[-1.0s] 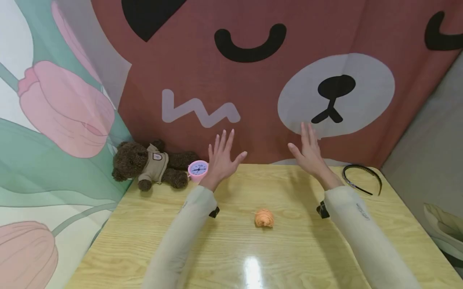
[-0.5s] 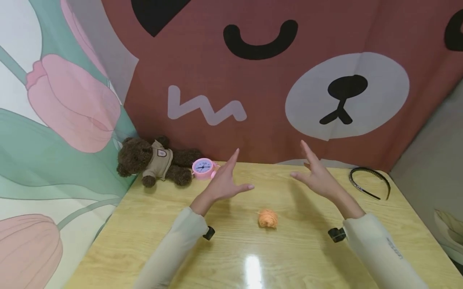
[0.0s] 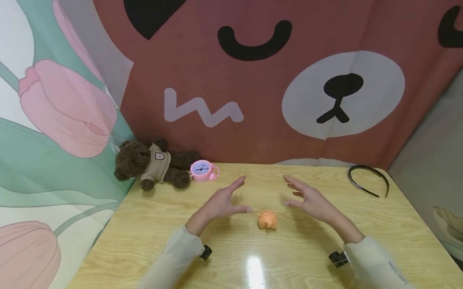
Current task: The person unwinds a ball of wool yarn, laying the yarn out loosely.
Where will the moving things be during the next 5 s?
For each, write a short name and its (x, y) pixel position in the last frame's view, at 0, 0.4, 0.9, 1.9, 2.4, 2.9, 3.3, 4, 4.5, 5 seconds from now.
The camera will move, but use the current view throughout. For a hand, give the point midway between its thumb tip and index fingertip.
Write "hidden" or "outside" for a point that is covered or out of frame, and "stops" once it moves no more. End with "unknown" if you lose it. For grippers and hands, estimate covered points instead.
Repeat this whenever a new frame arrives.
orange ball of wool yarn: (268, 220) (268, 220) (268, 220) (268, 218) (267, 203) (266, 191) (267, 189) (265, 190) stops
left hand: (251, 193) (257, 206) (261, 211) (265, 218) (265, 203) (264, 195) (265, 195) (269, 190) stops
right hand: (286, 189) (280, 203) (275, 212) (274, 215) (273, 201) (272, 187) (274, 182) (272, 183) (276, 179) (268, 187)

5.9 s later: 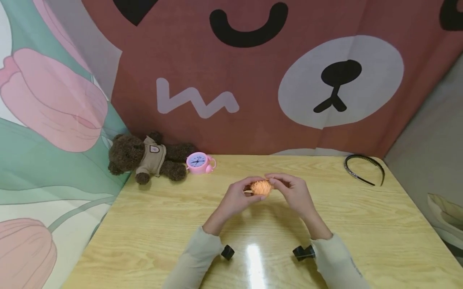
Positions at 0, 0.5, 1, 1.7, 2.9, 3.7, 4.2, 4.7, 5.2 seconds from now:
orange ball of wool yarn: (261, 188) (248, 177) (241, 173) (257, 187) (249, 176) (245, 174) (251, 178) (255, 181) (249, 178)
left hand: (267, 187) (254, 177) (247, 173) (265, 186) (256, 176) (251, 173) (257, 177) (262, 180) (255, 176)
right hand: (271, 179) (288, 168) (308, 163) (269, 181) (290, 174) (335, 168) (308, 166) (267, 186) (303, 167)

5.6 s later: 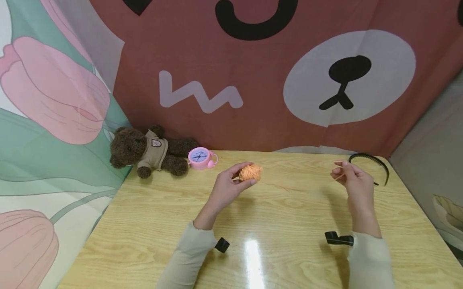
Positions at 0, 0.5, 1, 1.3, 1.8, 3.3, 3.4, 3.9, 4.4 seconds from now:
orange ball of wool yarn: (250, 173) (256, 177) (259, 181) (257, 179) (258, 178) (250, 169) (248, 168) (239, 163) (244, 166)
left hand: (257, 172) (263, 177) (265, 180) (263, 178) (263, 177) (250, 165) (248, 164) (240, 160) (245, 163)
right hand: (340, 162) (298, 167) (275, 183) (299, 171) (315, 166) (290, 170) (295, 168) (343, 161) (322, 161)

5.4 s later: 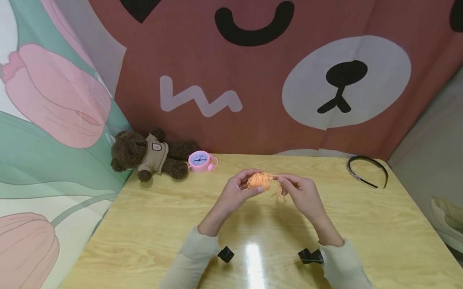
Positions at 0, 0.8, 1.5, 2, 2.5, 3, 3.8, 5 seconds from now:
orange ball of wool yarn: (258, 181) (245, 173) (254, 180) (256, 181) (250, 176) (245, 173) (253, 180) (239, 168)
left hand: (265, 180) (250, 171) (260, 178) (263, 179) (257, 175) (250, 171) (260, 176) (245, 165)
right hand: (279, 179) (344, 165) (297, 169) (273, 184) (298, 176) (340, 166) (288, 174) (308, 167)

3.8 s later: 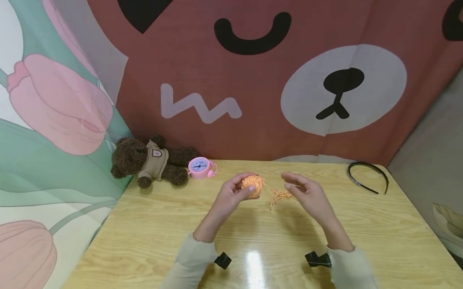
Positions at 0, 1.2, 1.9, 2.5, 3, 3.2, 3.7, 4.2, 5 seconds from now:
orange ball of wool yarn: (252, 186) (238, 174) (225, 171) (219, 171) (231, 175) (235, 176) (241, 179) (235, 176) (235, 175)
left hand: (259, 182) (244, 171) (229, 166) (222, 163) (236, 168) (240, 169) (246, 172) (241, 170) (241, 169)
right hand: (287, 179) (307, 173) (327, 169) (371, 169) (310, 170) (277, 179) (261, 192) (306, 169) (326, 168)

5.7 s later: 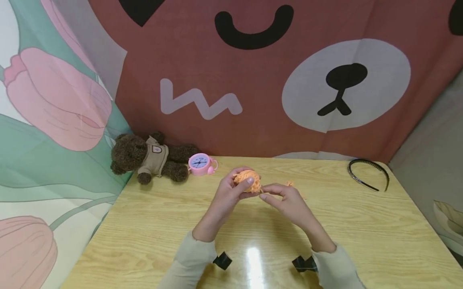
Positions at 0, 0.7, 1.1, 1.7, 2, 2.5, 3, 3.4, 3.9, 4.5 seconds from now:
orange ball of wool yarn: (247, 181) (236, 173) (230, 169) (230, 169) (234, 172) (246, 178) (248, 181) (240, 175) (233, 171) (227, 168)
left hand: (254, 174) (243, 166) (233, 163) (233, 163) (239, 165) (250, 171) (254, 174) (244, 168) (236, 164) (230, 162)
right hand: (262, 193) (323, 165) (351, 164) (337, 165) (290, 170) (261, 188) (295, 170) (325, 162) (362, 164) (393, 174)

